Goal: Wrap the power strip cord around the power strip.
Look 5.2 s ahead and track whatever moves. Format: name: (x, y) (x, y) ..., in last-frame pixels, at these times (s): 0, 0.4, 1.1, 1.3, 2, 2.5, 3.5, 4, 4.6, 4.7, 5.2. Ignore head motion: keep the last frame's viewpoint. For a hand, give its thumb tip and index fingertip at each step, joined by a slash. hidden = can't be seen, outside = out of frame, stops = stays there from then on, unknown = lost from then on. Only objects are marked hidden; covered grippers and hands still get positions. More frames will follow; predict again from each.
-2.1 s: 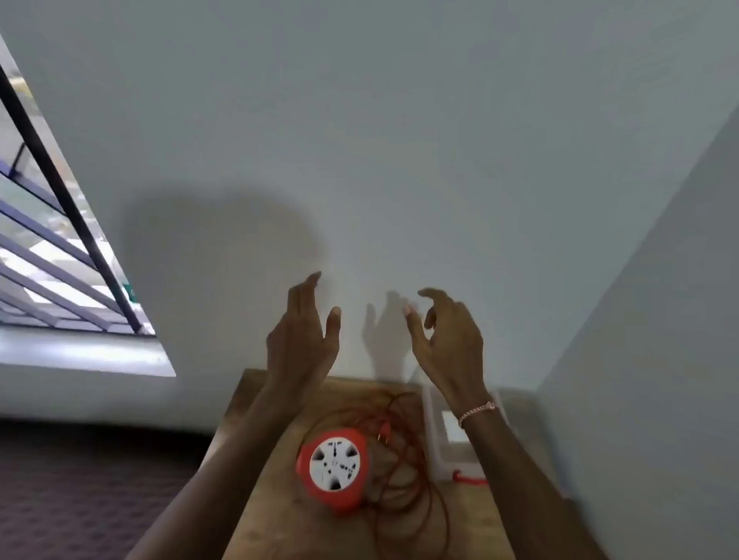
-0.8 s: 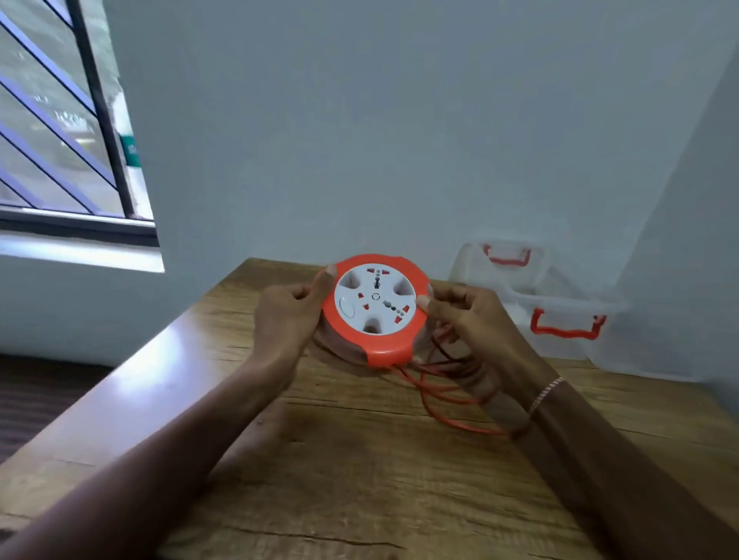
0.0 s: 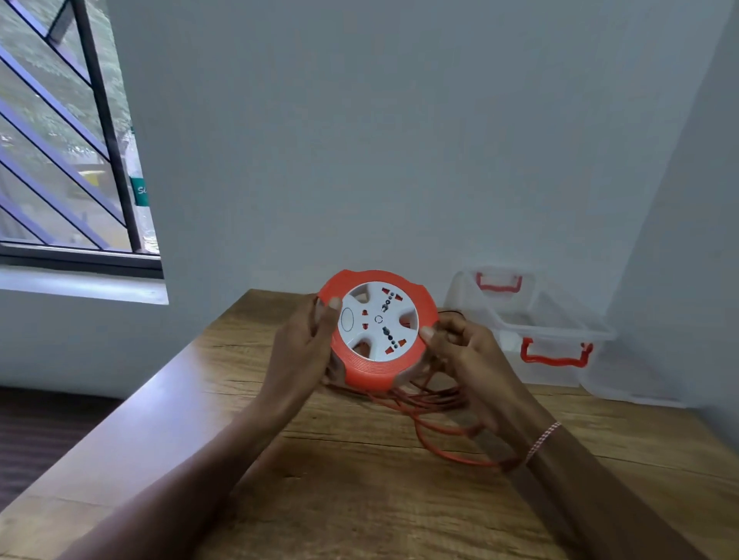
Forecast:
round orange and white power strip reel with cord: (378, 326) (368, 328) (376, 321) (378, 324) (377, 319) (385, 317) (393, 319) (380, 313) (385, 315) (381, 311) (380, 310)
left hand: (335, 298)/(343, 310) (334, 293)/(344, 295) (341, 286)/(348, 290) (341, 287)/(349, 281) (337, 283)/(343, 278) (346, 282)/(352, 277) (350, 284)/(357, 280) (337, 281)/(343, 273) (343, 281)/(349, 274) (339, 279)/(345, 272) (337, 278)/(340, 265)
right hand: (421, 328)/(416, 321) (370, 345)/(374, 294) (381, 330)/(401, 295) (383, 350)/(373, 301) (378, 335)/(385, 296) (370, 322)/(397, 280) (371, 319)/(404, 284) (397, 333)/(375, 291) (380, 301)/(409, 283) (384, 312)/(398, 279) (379, 331)/(379, 281)

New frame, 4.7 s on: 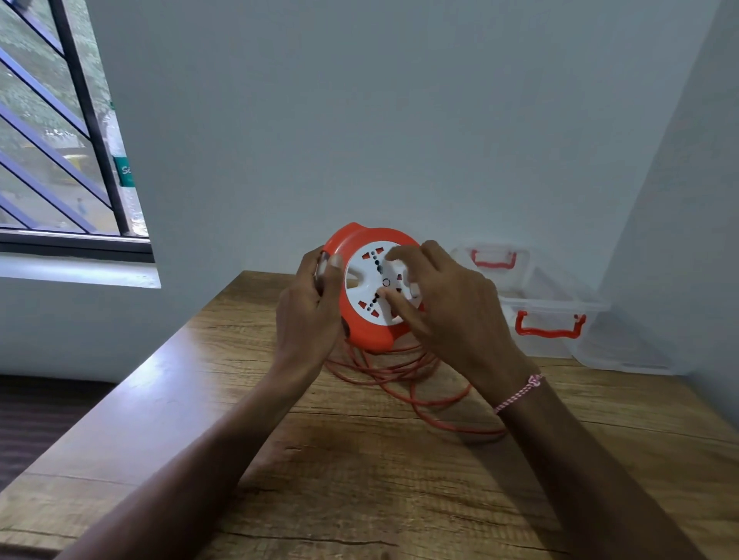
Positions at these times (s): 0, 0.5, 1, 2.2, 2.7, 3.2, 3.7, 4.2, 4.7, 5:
round orange and white power strip reel with cord: (376, 285) (375, 284) (371, 280) (378, 270) (380, 277) (382, 276) (382, 275) (388, 277) (379, 276) (387, 282)
left hand: (334, 256)/(339, 249) (331, 256)/(334, 243) (325, 253)/(331, 245) (335, 237)/(341, 234) (340, 239)/(347, 234) (344, 241)/(352, 236) (341, 243)/(345, 235) (349, 243)/(353, 234) (338, 242)/(341, 233) (346, 246)/(348, 239)
right hand: (380, 289)/(393, 255) (375, 307)/(373, 257) (377, 298)/(390, 250) (376, 296)/(383, 242) (418, 296)/(367, 273) (380, 297)/(380, 250) (389, 282)/(387, 250) (370, 273)/(406, 248) (390, 302)/(372, 264) (370, 284)/(399, 253)

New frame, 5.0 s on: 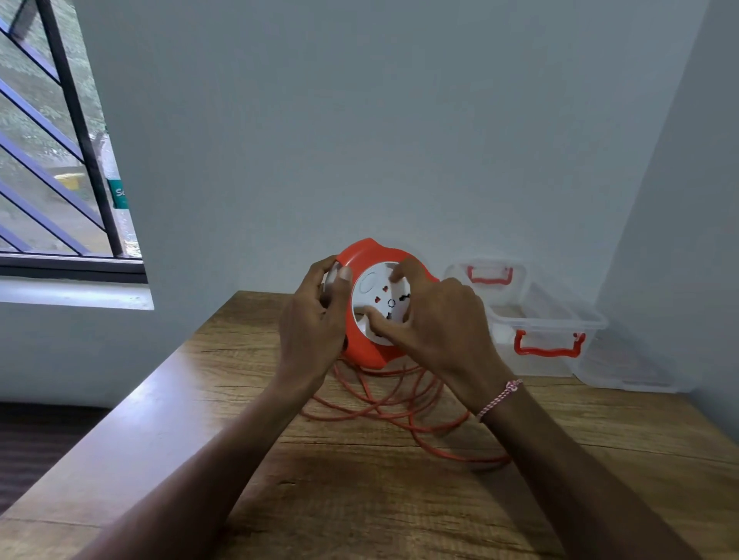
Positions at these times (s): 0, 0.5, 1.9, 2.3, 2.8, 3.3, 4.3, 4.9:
right hand: (365, 307)/(395, 273) (386, 325)/(367, 283) (377, 282)/(408, 286) (379, 326)/(369, 281) (380, 287)/(411, 290) (381, 327)/(370, 283) (365, 310)/(395, 274) (385, 327)/(360, 285)

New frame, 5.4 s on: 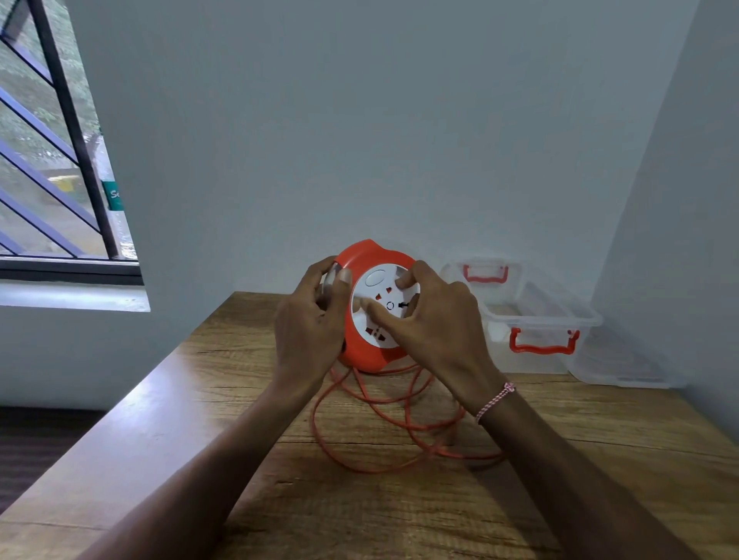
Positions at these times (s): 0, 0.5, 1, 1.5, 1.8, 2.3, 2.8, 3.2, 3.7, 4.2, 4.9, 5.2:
round orange and white power strip reel with cord: (382, 306) (367, 301) (378, 309) (374, 304) (375, 307) (379, 311) (371, 305) (374, 304) (374, 307) (378, 307) (383, 311) (370, 302)
left hand: (342, 270)/(335, 254) (323, 263)/(327, 259) (338, 269)/(340, 260) (330, 266)/(335, 259) (333, 269)/(334, 259) (336, 272)/(340, 265) (331, 266)/(335, 257) (333, 267)/(335, 258) (333, 268)/(337, 259) (335, 270)/(337, 259) (342, 273)/(338, 260) (327, 266)/(330, 258)
right hand: (365, 297)/(398, 278) (398, 316)/(358, 284) (365, 328)/(381, 280) (381, 313)/(378, 279) (382, 327)/(365, 292) (375, 293)/(403, 286) (373, 331)/(367, 285) (372, 296)/(395, 273) (372, 331)/(369, 282) (368, 302)/(395, 281) (364, 309)/(395, 283) (371, 311)/(384, 276)

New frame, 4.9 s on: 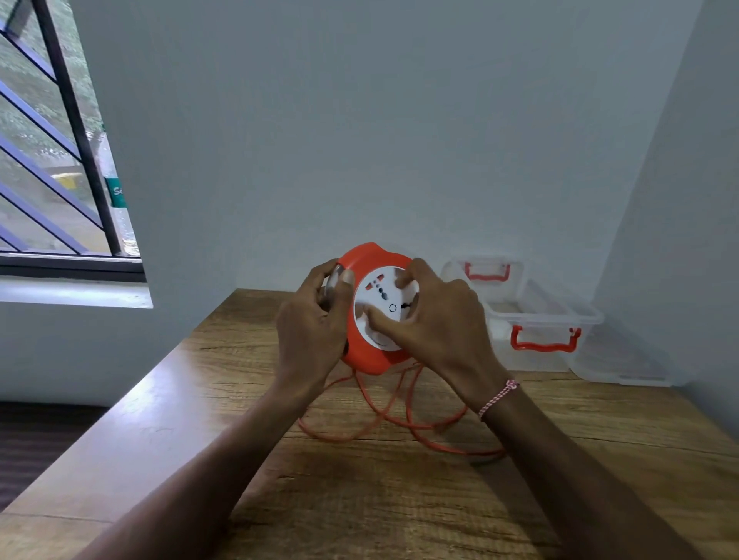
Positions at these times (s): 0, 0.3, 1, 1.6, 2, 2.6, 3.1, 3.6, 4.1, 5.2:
round orange and white power strip reel with cord: (385, 308) (372, 299) (382, 308) (373, 307) (384, 310) (372, 303) (382, 306) (373, 303) stops
left hand: (343, 270)/(339, 257) (328, 263)/(331, 255) (340, 268)/(346, 260) (332, 265)/(338, 258) (339, 271)/(342, 261) (330, 264)/(332, 255) (343, 270)/(338, 256) (329, 264)/(334, 255) stops
right hand: (365, 306)/(396, 280) (372, 308)/(385, 273) (364, 305)/(395, 281) (382, 327)/(364, 298) (364, 307)/(397, 281) (384, 325)/(361, 293) (373, 283)/(407, 289) (374, 328)/(365, 278) (374, 314)/(377, 274) (383, 326)/(358, 293)

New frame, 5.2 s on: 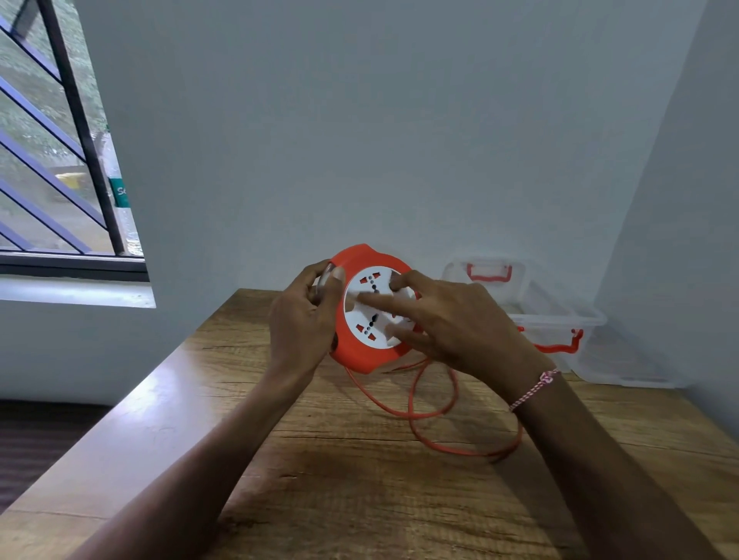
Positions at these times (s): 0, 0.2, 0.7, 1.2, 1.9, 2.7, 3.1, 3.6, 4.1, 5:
round orange and white power strip reel with cord: (375, 308) (380, 311) (378, 305) (378, 309) (372, 301) (382, 311) (380, 304) (365, 300) (336, 283) (302, 268)
left hand: (332, 268)/(337, 260) (337, 269)/(339, 261) (334, 267)/(337, 257) (336, 267)/(339, 258) (330, 262)/(334, 252) (341, 271)/(340, 258) (340, 269)/(334, 254) (316, 263)/(319, 262) (280, 254)/(284, 256) (239, 254)/(255, 264)
right hand: (386, 326)/(362, 293) (385, 333)/(366, 299) (373, 313)/(388, 274) (384, 331)/(367, 293) (384, 322)/(368, 279) (363, 327)/(384, 279) (373, 295)/(402, 278) (378, 316)/(389, 302) (399, 345)/(397, 336) (407, 368)/(393, 367)

